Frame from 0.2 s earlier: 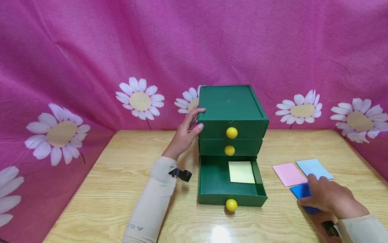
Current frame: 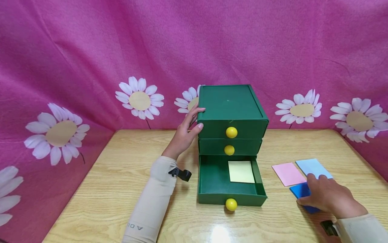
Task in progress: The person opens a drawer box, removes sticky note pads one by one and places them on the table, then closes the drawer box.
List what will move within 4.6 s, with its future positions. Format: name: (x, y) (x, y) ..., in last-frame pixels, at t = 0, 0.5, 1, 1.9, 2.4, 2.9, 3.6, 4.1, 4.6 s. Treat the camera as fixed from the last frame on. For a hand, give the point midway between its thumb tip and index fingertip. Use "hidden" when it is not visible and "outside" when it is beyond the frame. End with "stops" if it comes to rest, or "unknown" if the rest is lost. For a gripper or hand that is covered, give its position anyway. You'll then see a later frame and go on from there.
right hand: (301, 191) (300, 191) (298, 189) (287, 176) (274, 171) (257, 170) (242, 172) (237, 171) (236, 170)

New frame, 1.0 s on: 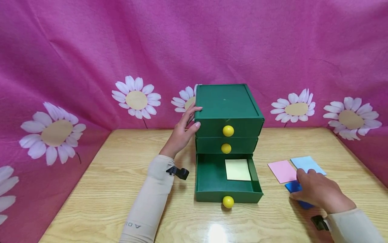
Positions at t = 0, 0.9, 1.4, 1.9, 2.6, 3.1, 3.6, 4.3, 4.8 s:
right hand: (293, 186) (282, 173) (270, 168) (253, 168) (238, 170) (234, 169) (233, 168) (232, 174) (229, 171)

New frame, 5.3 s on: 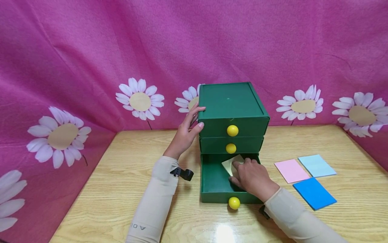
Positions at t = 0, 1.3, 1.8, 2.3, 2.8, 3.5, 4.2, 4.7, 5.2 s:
right hand: (234, 171) (234, 171) (234, 171) (234, 168) (235, 170) (238, 168) (240, 169) (242, 171) (246, 173)

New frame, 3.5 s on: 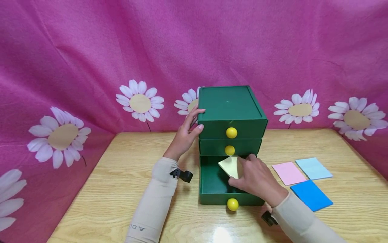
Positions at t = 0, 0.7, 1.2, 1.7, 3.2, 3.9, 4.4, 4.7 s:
yellow sticky note pad: (233, 167) (234, 169) (237, 169) (242, 170) (269, 176) (276, 178) (278, 180) (278, 182)
right hand: (236, 170) (238, 171) (241, 172) (245, 174) (270, 179) (276, 181) (276, 184) (275, 184)

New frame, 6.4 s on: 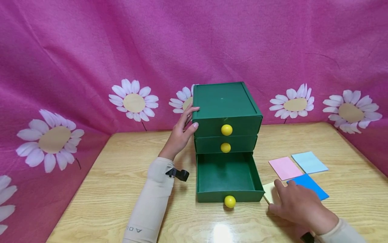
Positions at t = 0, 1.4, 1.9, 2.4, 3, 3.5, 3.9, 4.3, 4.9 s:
right hand: (272, 194) (273, 198) (276, 199) (276, 199) (274, 198) (275, 198) (276, 197) (273, 187) (267, 185)

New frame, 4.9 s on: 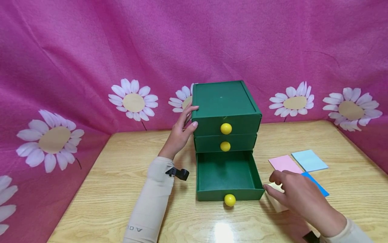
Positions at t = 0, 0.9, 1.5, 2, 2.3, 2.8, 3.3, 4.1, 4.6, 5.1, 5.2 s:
right hand: (267, 183) (261, 191) (243, 198) (231, 199) (227, 201) (226, 204) (226, 204) (227, 202) (227, 201) stops

